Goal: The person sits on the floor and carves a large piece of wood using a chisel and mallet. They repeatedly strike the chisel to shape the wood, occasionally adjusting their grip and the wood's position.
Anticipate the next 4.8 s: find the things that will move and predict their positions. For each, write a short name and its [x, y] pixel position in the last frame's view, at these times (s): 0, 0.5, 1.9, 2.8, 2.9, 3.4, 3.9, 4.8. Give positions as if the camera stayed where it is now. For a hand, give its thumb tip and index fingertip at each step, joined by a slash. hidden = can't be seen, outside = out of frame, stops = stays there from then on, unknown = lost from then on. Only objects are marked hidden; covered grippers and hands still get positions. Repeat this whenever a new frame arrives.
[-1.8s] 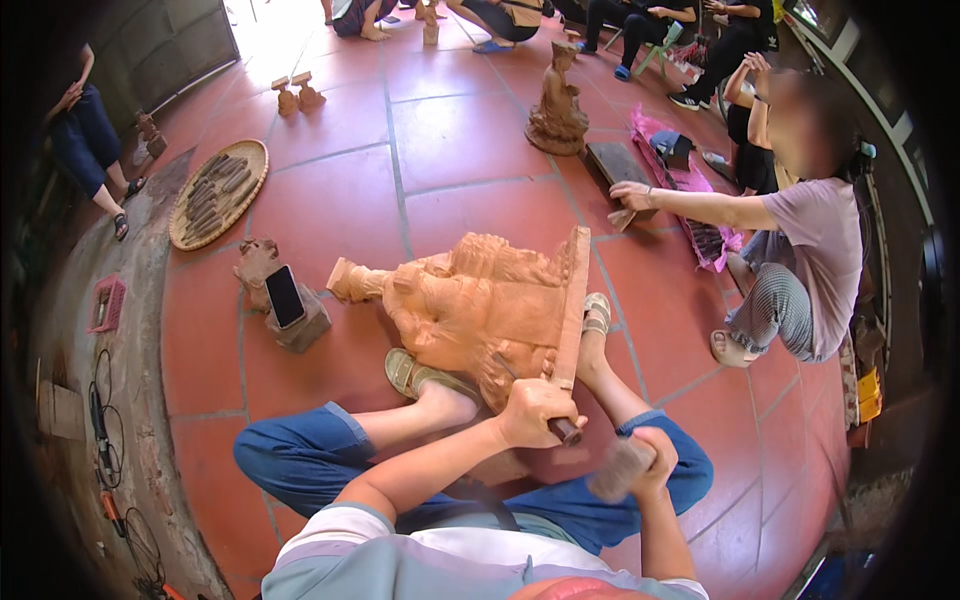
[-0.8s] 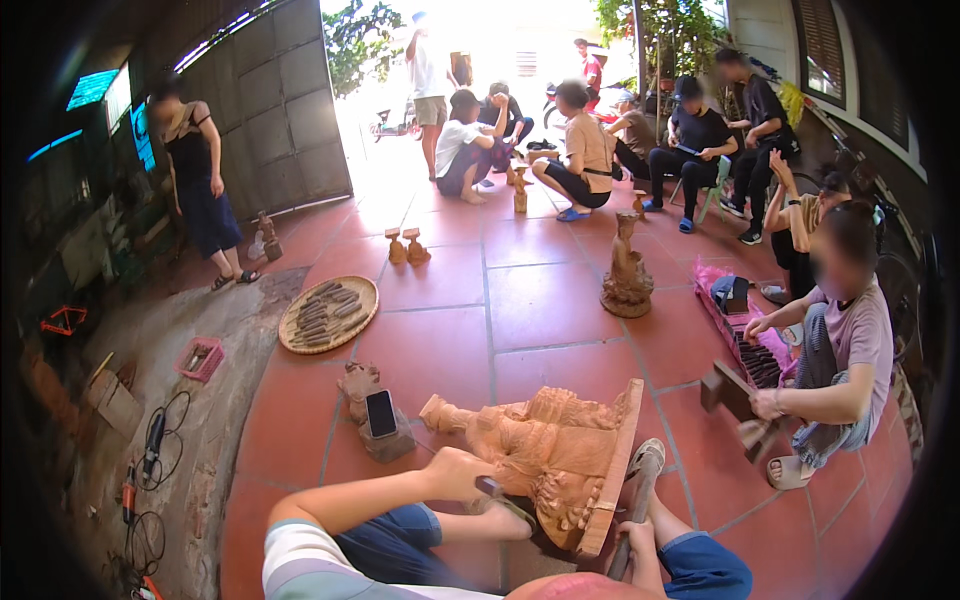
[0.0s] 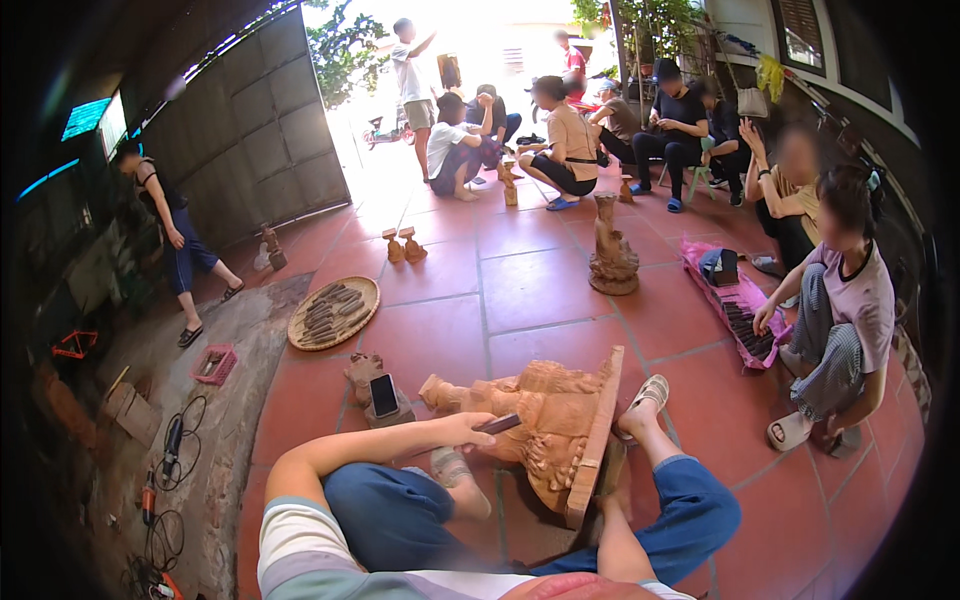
dark-handled chisel: [486, 427] [472, 445] [484, 429] [480, 446] [479, 444] [480, 436] [497, 415] [503, 404]
long wooden mallet bar: [603, 492] [591, 523] stops
left hand: [494, 445]/[498, 438] [481, 459]/[488, 448] [502, 442]/[504, 437] [495, 463]/[504, 451] [494, 462]/[505, 448] [490, 451]/[500, 442] [507, 433]/[515, 415] [511, 418]/[522, 403]
right hand: [597, 492]/[618, 490] [607, 450]/[613, 444] [580, 458]/[614, 432] [583, 458]/[615, 433] [582, 458]/[615, 433] [583, 458]/[617, 434] [582, 459]/[614, 435] [584, 465]/[617, 443]

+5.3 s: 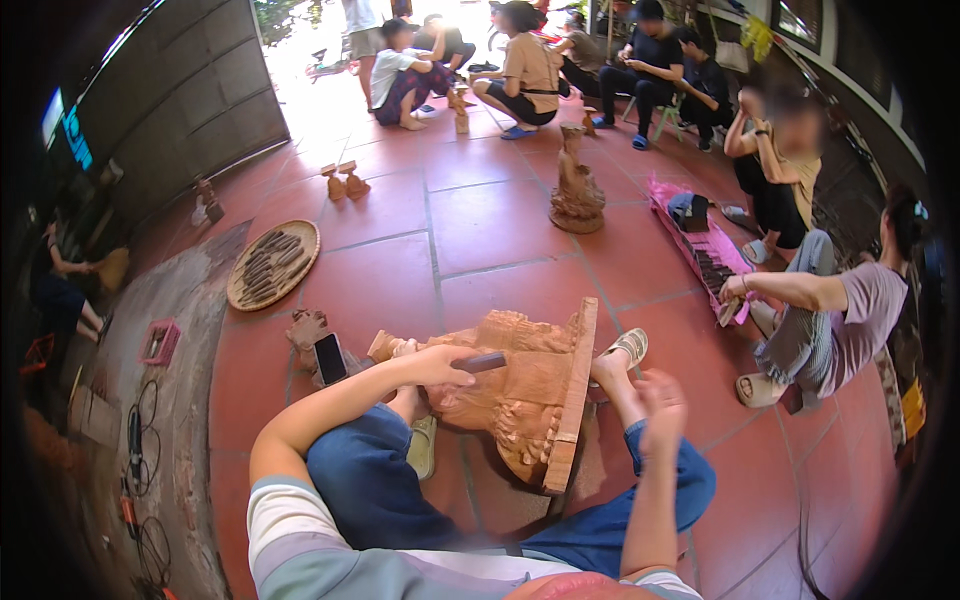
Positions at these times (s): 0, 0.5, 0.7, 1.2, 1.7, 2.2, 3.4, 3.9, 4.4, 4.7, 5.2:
dark-handled chisel: [461, 364] [485, 368] [492, 366] [485, 367] [484, 369] [482, 369] [483, 377] [484, 378] [484, 376] [484, 376] [488, 367]
left hand: [466, 382]/[481, 355] [490, 390]/[504, 360] [490, 391]/[508, 360] [488, 390]/[504, 361] [488, 388]/[506, 362] [488, 390]/[501, 361] [486, 394]/[497, 375] [487, 395]/[496, 377] [487, 394]/[499, 373] [486, 395]/[494, 378] [484, 390]/[506, 368]

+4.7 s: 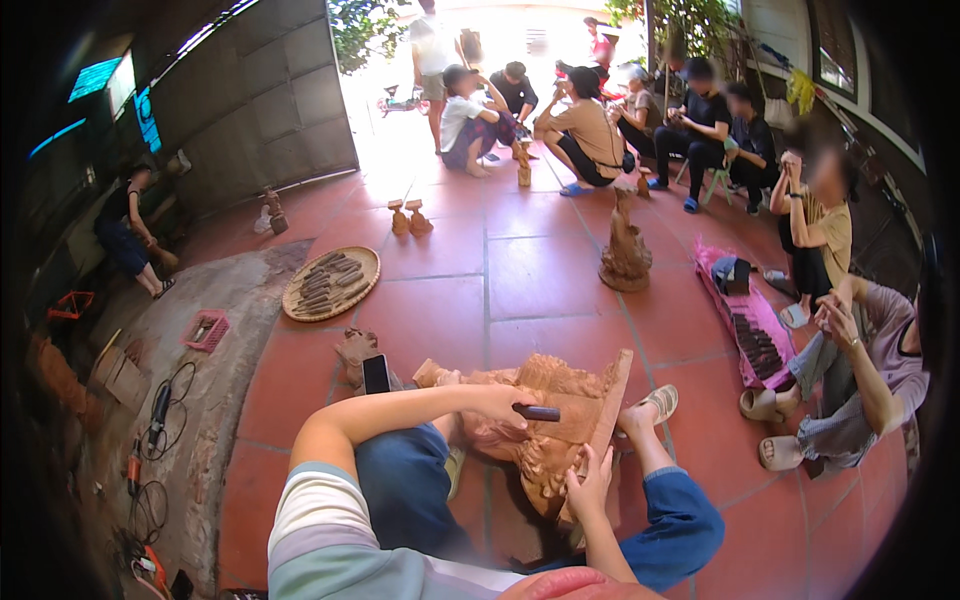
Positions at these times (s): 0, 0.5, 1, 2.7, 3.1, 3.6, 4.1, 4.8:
right hand: [574, 473]/[590, 446] [453, 300]/[428, 214] [613, 162]/[620, 125] [581, 459]/[621, 435] stops

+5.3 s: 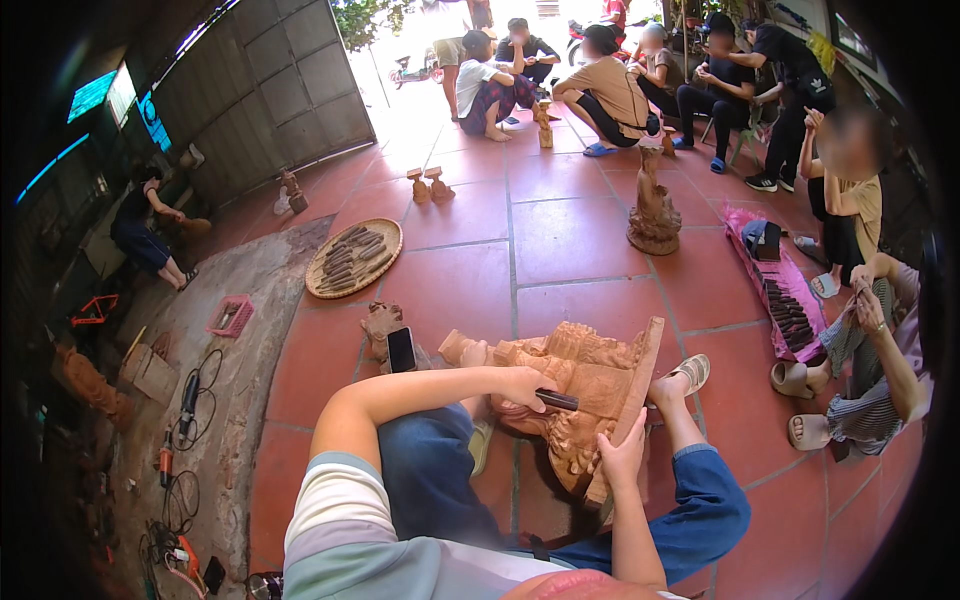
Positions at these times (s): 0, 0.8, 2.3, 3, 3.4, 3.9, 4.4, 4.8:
long wooden mallet bar: [606, 507] [606, 507] [606, 507] [606, 507] [606, 507] [606, 507] [620, 487] [626, 477]
right hand: [601, 438]/[648, 407] [601, 438]/[648, 409] [698, 312]/[733, 275] [729, 150]/[705, 121] [633, 254]/[609, 219] [721, 309]/[711, 261] [614, 470]/[632, 458] [613, 470]/[642, 455]

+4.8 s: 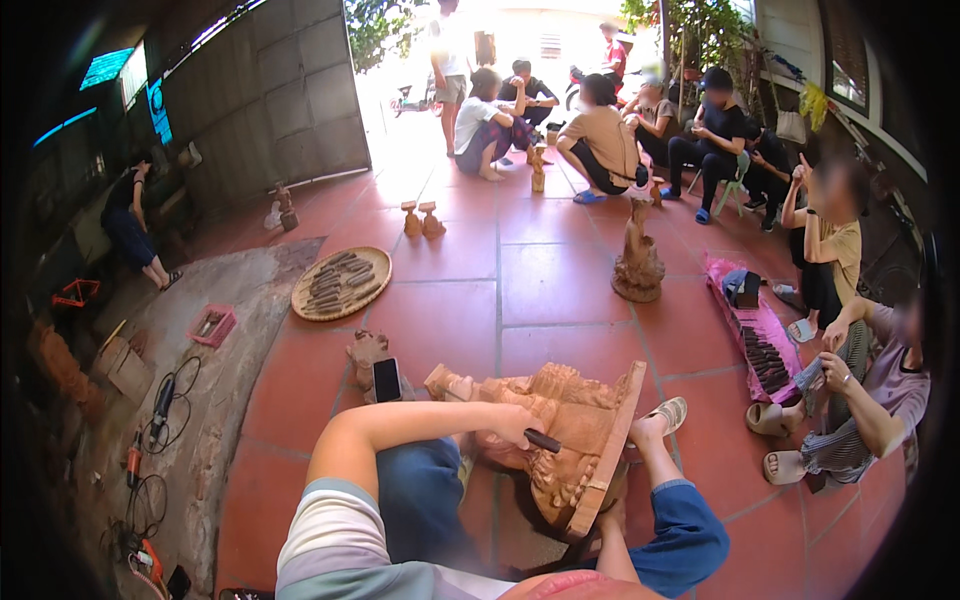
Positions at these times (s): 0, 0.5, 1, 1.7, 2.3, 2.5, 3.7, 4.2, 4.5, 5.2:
dark-handled chisel: [533, 435] [525, 431] [527, 427] [621, 427] [590, 468] [595, 474] [591, 465] [591, 466] [597, 463] [587, 471]
long wooden mallet bar: [605, 513] [605, 504] [634, 497] [650, 496] [634, 491] [635, 494] [633, 498] [643, 513] [642, 513] [623, 521]
left hand: [525, 448]/[543, 438] [520, 447]/[535, 439] [525, 443]/[542, 428] [639, 436]/[642, 421] [602, 485]/[600, 478] [609, 491]/[610, 483] [598, 482]/[599, 476] [601, 481]/[600, 475] [601, 482]/[603, 475] [597, 488]/[597, 480]
right hand: [590, 506]/[619, 493] [584, 510]/[623, 494] [620, 508]/[633, 488] [623, 500]/[637, 494] [614, 503]/[626, 491] [617, 509]/[628, 497] [619, 493]/[619, 497] [630, 505]/[631, 508] [625, 506]/[628, 508] [608, 516]/[609, 517]

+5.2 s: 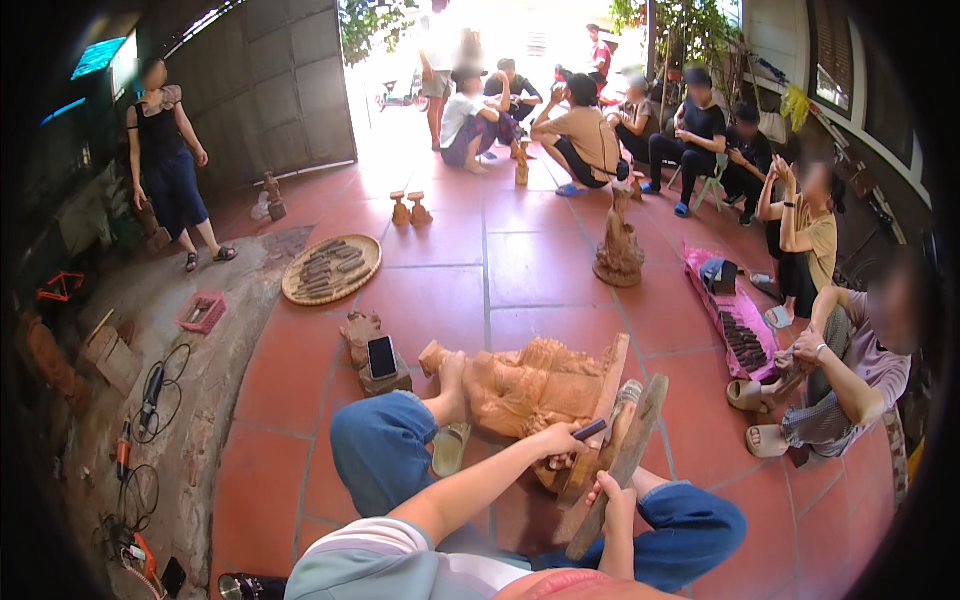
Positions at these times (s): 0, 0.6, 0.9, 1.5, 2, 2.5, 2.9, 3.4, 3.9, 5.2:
dark-handled chisel: [578, 435] [558, 434] [566, 433] [560, 438] [560, 437] [570, 436] [556, 430] [565, 403] [585, 399] [588, 451]
long wooden mallet bar: [619, 468] [604, 458] [604, 459] [598, 457] [598, 474] [634, 472] [630, 464] [642, 467] [651, 454] [666, 475]
left hand: [588, 451]/[588, 444] [575, 449]/[576, 445] [580, 446]/[580, 443] [577, 451]/[578, 447] [576, 450]/[574, 446] [581, 450]/[577, 446] [573, 440]/[571, 436] [578, 407]/[578, 399] [596, 402]/[599, 383] [633, 465]/[615, 463]
right hand: [602, 473]/[603, 476] [602, 462]/[605, 470] [590, 477]/[603, 482] [584, 481]/[597, 482] [595, 467]/[593, 470] [629, 476]/[630, 461] [623, 464]/[618, 454] [626, 475]/[634, 459] [639, 459]/[640, 451] [635, 498]/[651, 489]

